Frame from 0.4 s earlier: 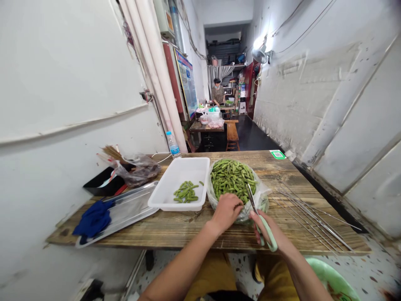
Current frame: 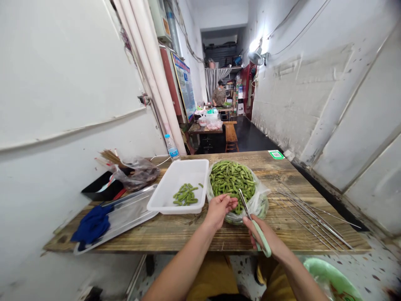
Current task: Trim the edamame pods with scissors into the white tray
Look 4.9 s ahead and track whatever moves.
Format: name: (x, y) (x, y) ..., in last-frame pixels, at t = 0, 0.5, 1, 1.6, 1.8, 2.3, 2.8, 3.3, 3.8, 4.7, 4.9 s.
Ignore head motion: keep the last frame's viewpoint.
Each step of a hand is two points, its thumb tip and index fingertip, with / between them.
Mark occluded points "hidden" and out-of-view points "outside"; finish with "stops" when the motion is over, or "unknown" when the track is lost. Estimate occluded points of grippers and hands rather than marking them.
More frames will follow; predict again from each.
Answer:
green edamame pod: hidden hidden hidden hidden hidden (230, 189) (232, 194) (237, 201) (235, 199) hidden hidden
left hand: (232, 195)/(233, 197) (230, 196)/(230, 194) (238, 202)/(236, 203) (226, 197)/(228, 194) (234, 206)/(235, 203) (230, 190)/(233, 192) (230, 191)/(230, 187) (241, 200)/(236, 200) (236, 195)/(230, 196) (208, 187)/(208, 180) (230, 201)/(227, 202)

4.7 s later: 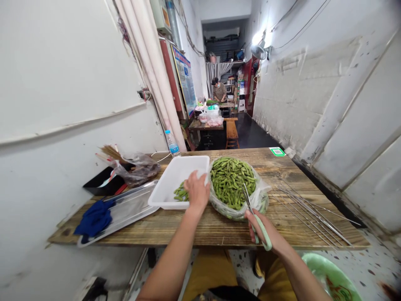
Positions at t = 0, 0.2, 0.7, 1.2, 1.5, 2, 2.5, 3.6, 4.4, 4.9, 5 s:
left hand: (209, 183)/(209, 176) (231, 197)/(228, 198) (237, 192)/(238, 193) (240, 198)/(238, 201) (231, 183)/(229, 187) (240, 194)/(233, 195) (204, 180)/(205, 175) (238, 195)/(236, 196) (240, 196)/(235, 198) (214, 190)/(217, 187) (222, 196)/(224, 197)
right hand: (245, 210)/(246, 219) (245, 212)/(246, 220) (242, 215)/(245, 222) (239, 216)/(243, 223) (242, 211)/(244, 220) (243, 209)/(243, 217) (245, 209)/(246, 217) (239, 215)/(245, 223) (241, 209)/(243, 220) stops

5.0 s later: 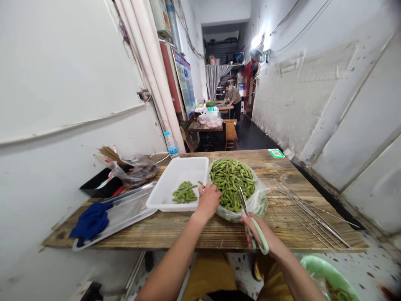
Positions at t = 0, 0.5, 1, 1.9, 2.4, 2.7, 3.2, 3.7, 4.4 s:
green edamame pod: hidden (230, 196) (233, 200) (234, 196) (235, 202) (209, 186) hidden hidden hidden
green edamame pod: hidden hidden hidden hidden hidden hidden hidden (232, 196) (238, 205)
left hand: (221, 199)/(223, 200) (232, 197)/(232, 199) (237, 200)/(235, 202) (238, 196)/(233, 191) (236, 198)/(231, 196) (211, 188)/(211, 183) (221, 194)/(219, 197) (233, 197)/(235, 194) (243, 202)/(237, 202)

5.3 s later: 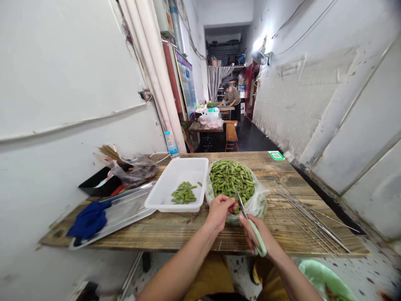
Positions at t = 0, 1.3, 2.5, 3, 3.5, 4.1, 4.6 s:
green edamame pod: hidden hidden hidden hidden hidden (229, 193) (234, 200)
left hand: (236, 197)/(230, 201) (242, 193)/(242, 198) (238, 192)/(231, 193) (241, 199)/(234, 200) (206, 183)/(208, 178) (228, 195)/(232, 190) (234, 202)/(236, 199)
right hand: (238, 215)/(242, 226) (246, 213)/(248, 222) (242, 214)/(242, 222) (240, 213)/(241, 222) (242, 216)/(241, 226) (244, 214)/(243, 225) (238, 220)/(242, 227)

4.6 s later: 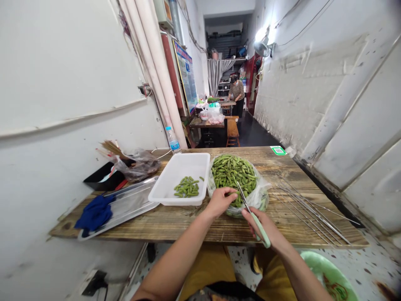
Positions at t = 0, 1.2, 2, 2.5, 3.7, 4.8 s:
left hand: (237, 195)/(239, 193) (242, 194)/(235, 198) (224, 176)/(228, 177) (235, 192)/(237, 190) (234, 183)/(235, 179) (207, 178)/(209, 173)

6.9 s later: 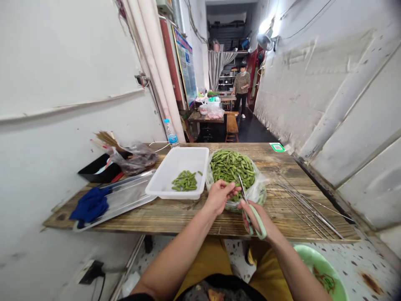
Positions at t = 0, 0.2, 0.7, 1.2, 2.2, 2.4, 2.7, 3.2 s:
green edamame pod: (235, 188) (225, 186) hidden hidden hidden hidden hidden hidden
left hand: (239, 184)/(228, 187) (223, 180)/(218, 182) (234, 179)/(233, 185) (232, 187)/(235, 189) (240, 187)/(232, 189) (234, 186)/(228, 188) (205, 176)/(209, 168) (223, 177)/(225, 179)
right hand: (240, 200)/(239, 210) (237, 202)/(239, 213) (244, 202)/(243, 210) (239, 203)/(241, 213) (241, 202)/(239, 212) (239, 202)/(240, 214) (239, 208)/(239, 219) (242, 207)/(240, 218)

